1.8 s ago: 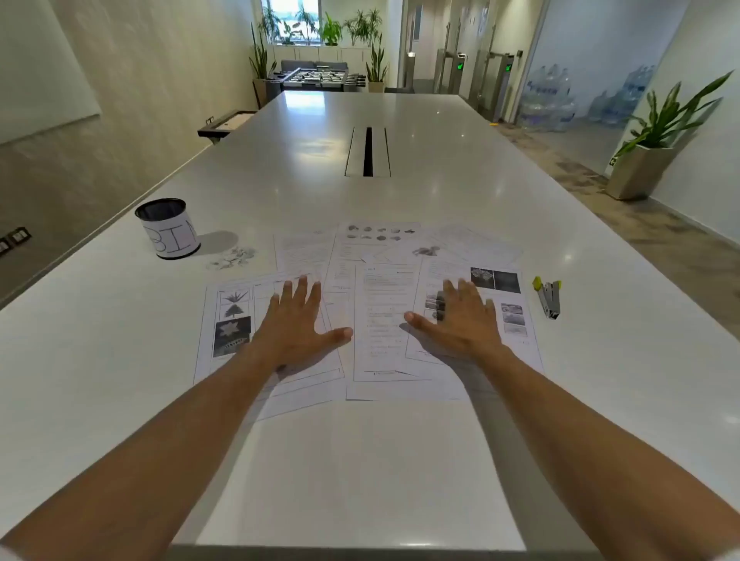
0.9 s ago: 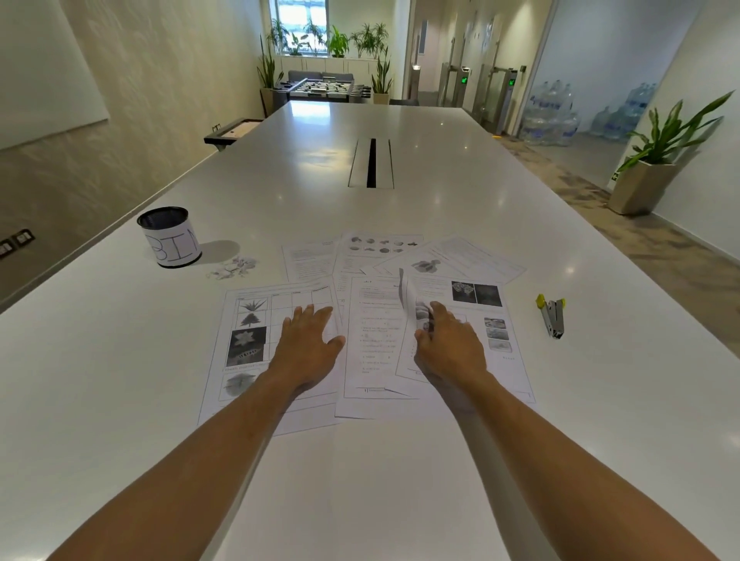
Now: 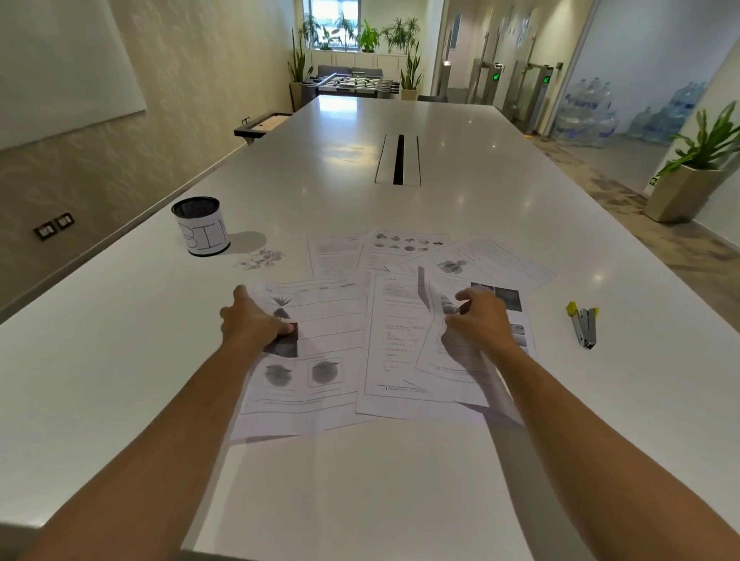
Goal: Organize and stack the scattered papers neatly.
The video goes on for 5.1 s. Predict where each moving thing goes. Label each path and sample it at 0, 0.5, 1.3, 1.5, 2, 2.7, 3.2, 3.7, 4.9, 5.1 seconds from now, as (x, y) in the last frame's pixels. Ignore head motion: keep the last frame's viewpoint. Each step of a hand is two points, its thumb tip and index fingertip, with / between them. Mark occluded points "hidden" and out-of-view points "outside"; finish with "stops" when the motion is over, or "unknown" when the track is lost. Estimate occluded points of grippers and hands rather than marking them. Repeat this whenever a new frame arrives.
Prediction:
printed sheet with grid and plant pictures: (306, 353) (277, 372) (278, 390) (273, 388) (274, 386) hidden hidden hidden hidden hidden
printed sheet with dark photos: (476, 330) (355, 340) (341, 338) (338, 338) (351, 330) (418, 345) (422, 305) (457, 209) (486, 295) (480, 305)
printed text sheet: (399, 341) (399, 341) (399, 341) (399, 341) (447, 359) (475, 366) hidden hidden hidden hidden
printed sheets with rows of small pictures: (384, 251) (384, 251) (384, 251) (384, 251) (384, 251) (384, 251) (384, 251) hidden (377, 265) (381, 266)
left hand: (293, 325)/(247, 292) (286, 298)/(289, 309) (316, 322)/(270, 292) (313, 321)/(290, 303) (321, 316)/(300, 290) (386, 321)/(369, 288) (397, 283)/(376, 251) (405, 205)/(374, 177) (375, 286)/(324, 277) (382, 290)/(332, 267)
right hand: (450, 321)/(455, 298) (316, 331)/(324, 288) (354, 326)/(377, 301) (354, 319)/(377, 297) (451, 319)/(499, 307) (471, 307)/(489, 300) (450, 308)/(446, 291) (488, 233)/(518, 208) (510, 319)/(520, 304) (508, 321)/(517, 309)

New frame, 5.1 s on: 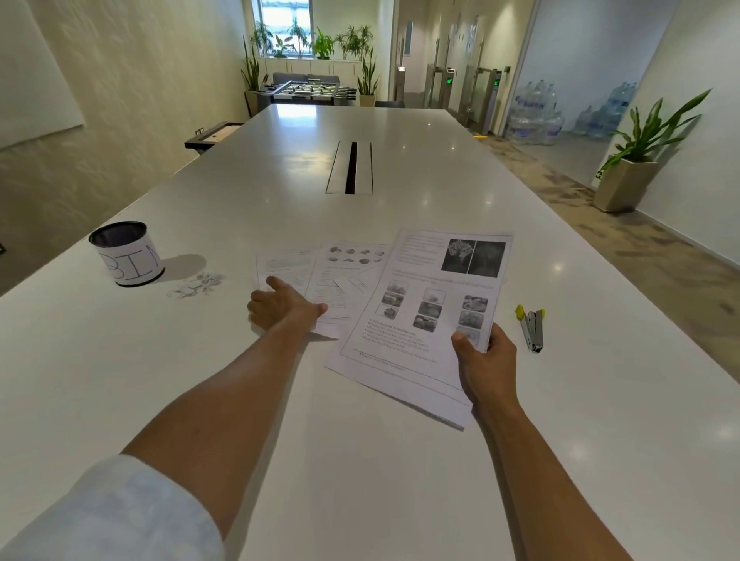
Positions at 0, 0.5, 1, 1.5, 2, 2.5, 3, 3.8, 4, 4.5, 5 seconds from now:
printed sheet with dark photos: (425, 318) (415, 331) (410, 332) (467, 404) hidden hidden hidden hidden hidden hidden hidden
printed sheets with rows of small pictures: (326, 283) (326, 285) (279, 141) (403, 330) (414, 335) (438, 327) (446, 325) (450, 326) (449, 327) (408, 331) (436, 387)
printed papers with torso diagram: (421, 281) (421, 281) (421, 281) (421, 281) (421, 281) (421, 281) (383, 280) (374, 291) (371, 272) (313, 187) (401, 307)
left hand: (328, 309)/(273, 289) (311, 304)/(260, 272) (312, 188)/(284, 155) (359, 333)/(344, 311) (376, 342)/(348, 318) (364, 296)/(345, 282) (371, 300)/(344, 282) (350, 322)/(337, 307) (332, 311)/(333, 302) (290, 228)/(270, 202) (359, 344)/(352, 316)
right hand: (453, 334)/(463, 320) (452, 338)/(468, 318) (449, 339)/(469, 315) (465, 333)/(470, 319) (451, 352)/(451, 322) (458, 350)/(473, 316) (467, 345)/(487, 312) (466, 346)/(485, 314) (465, 347)/(483, 314) (446, 345)/(448, 319) (466, 308)/(444, 313)

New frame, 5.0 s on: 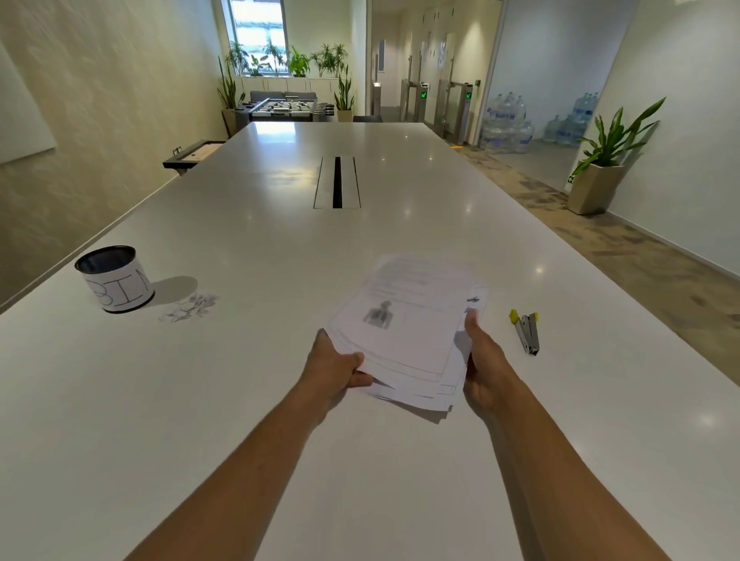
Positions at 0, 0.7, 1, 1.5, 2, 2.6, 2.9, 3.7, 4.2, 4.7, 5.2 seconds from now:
printed papers with torso diagram: (402, 318) (366, 303) (327, 271) (316, 266) (322, 211) (315, 251) (329, 254) (351, 276) (353, 255) (352, 284) (356, 286)
left hand: (361, 357)/(352, 330) (318, 284)/(296, 286) (313, 260)/(294, 234) (312, 237)/(273, 198) (295, 187)/(263, 160) (291, 264)/(286, 241) (300, 294)/(288, 266) (288, 295)/(273, 272) (279, 251)/(272, 236) (283, 281)/(282, 271) (282, 291)/(285, 281)
right hand: (464, 315)/(442, 321) (425, 316)/(427, 286) (401, 294)/(403, 264) (395, 269)/(418, 222) (406, 225)/(420, 193) (401, 290)/(411, 263) (400, 310)/(406, 290) (434, 302)/(440, 284) (442, 260)/(446, 234) (438, 292)/(439, 261) (440, 292)/(441, 275)

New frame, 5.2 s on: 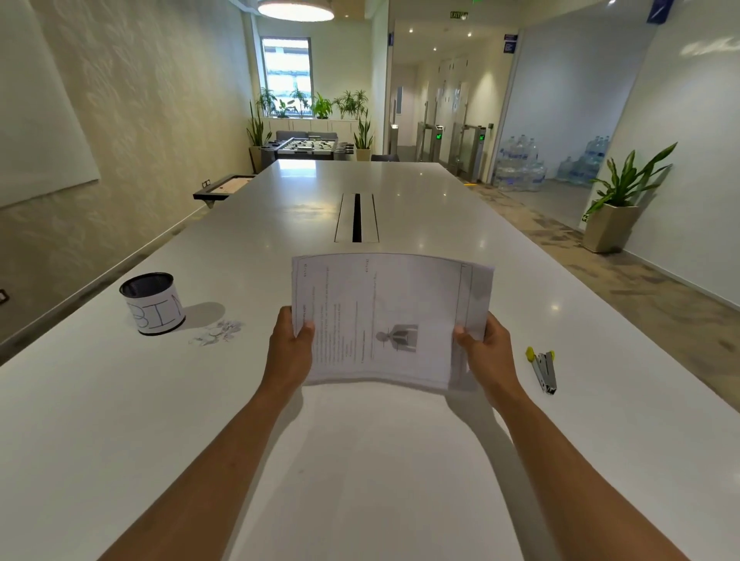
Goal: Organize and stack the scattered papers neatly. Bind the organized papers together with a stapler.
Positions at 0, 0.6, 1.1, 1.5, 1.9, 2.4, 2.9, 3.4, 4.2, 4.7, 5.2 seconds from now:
yellow and metal stapler: (542, 370) (542, 370) (544, 361) (533, 348) (498, 303) (442, 237) (441, 236) (446, 230) (436, 235) stops
printed papers with torso diagram: (390, 320) (407, 322) (399, 335) (385, 335) (380, 333) (369, 336) (367, 339) (366, 341) stops
left hand: (308, 321)/(311, 312) (325, 288)/(328, 296) (336, 282)/(338, 290) (335, 274)/(334, 286) (342, 260)/(338, 271) (354, 243)/(350, 255) (360, 244)/(353, 254) (364, 243)/(360, 253) (371, 244)/(367, 253) stops
right hand: (458, 327)/(459, 311) (472, 340)/(471, 326) (529, 360)/(554, 370) (531, 353)/(539, 361) (493, 293)/(487, 298) (426, 248)/(440, 232) (416, 243)/(432, 225) (421, 240)/(434, 221) (411, 241)/(423, 232) (413, 232)/(422, 226) (416, 236)/(420, 234)

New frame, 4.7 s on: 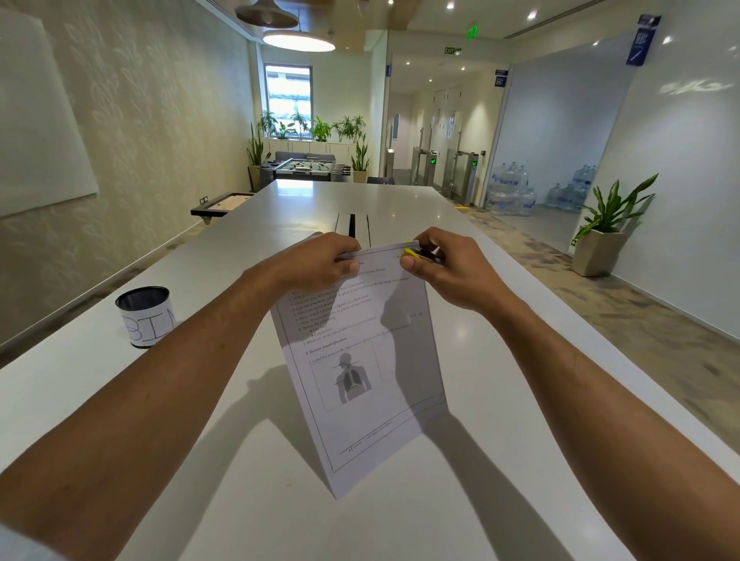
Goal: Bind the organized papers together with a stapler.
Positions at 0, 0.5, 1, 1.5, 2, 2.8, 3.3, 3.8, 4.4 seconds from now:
yellow and metal stapler: (421, 253) (421, 257) (468, 335) (468, 386) (471, 388) (484, 399) stops
printed papers with torso diagram: (361, 356) (360, 360) (361, 358) (365, 366) (374, 368) (397, 318) (389, 342) (385, 344) (382, 348)
left hand: (363, 263)/(359, 273) (361, 267)/(357, 276) (355, 269)/(348, 279) (358, 277)/(356, 285) (354, 274)/(362, 272) (395, 251)/(396, 245) (323, 252)/(357, 255) (321, 253)/(332, 260) (315, 247)/(331, 254)
right hand: (402, 254)/(411, 249) (404, 258)/(408, 256) (450, 340)/(465, 341) (452, 392)/(473, 399) (459, 386)/(481, 382) (394, 310)/(376, 299) (439, 302)/(438, 289) stops

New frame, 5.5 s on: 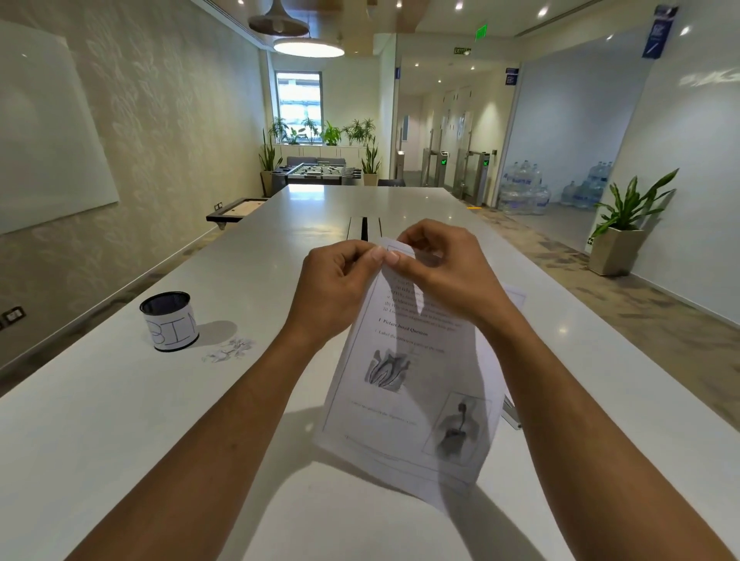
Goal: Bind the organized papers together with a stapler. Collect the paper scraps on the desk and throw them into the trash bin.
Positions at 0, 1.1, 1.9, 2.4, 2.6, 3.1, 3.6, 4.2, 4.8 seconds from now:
yellow and metal stapler: (511, 413) (511, 413) (511, 413) (511, 413) (511, 413) (511, 413) (502, 357) (499, 312) (503, 315)
printed papers with torso diagram: (416, 370) (392, 325) (432, 324) (459, 307) (464, 301) (439, 309) (441, 322) (477, 328) (485, 333)
left hand: (377, 245)/(387, 253) (372, 244)/(381, 253) (427, 290)/(407, 265) (429, 293)/(419, 283) (438, 293)/(430, 278) (417, 300)/(409, 284) (425, 313)/(415, 299) (464, 320)/(450, 305) (471, 324)/(457, 314)
right hand: (383, 252)/(392, 249) (374, 306)/(393, 273) (469, 301)/(457, 282) (507, 289)/(504, 273) (508, 285)/(505, 269) (476, 337)/(503, 333) (485, 370)/(496, 361) (492, 319)/(504, 318) (489, 327)/(509, 316)

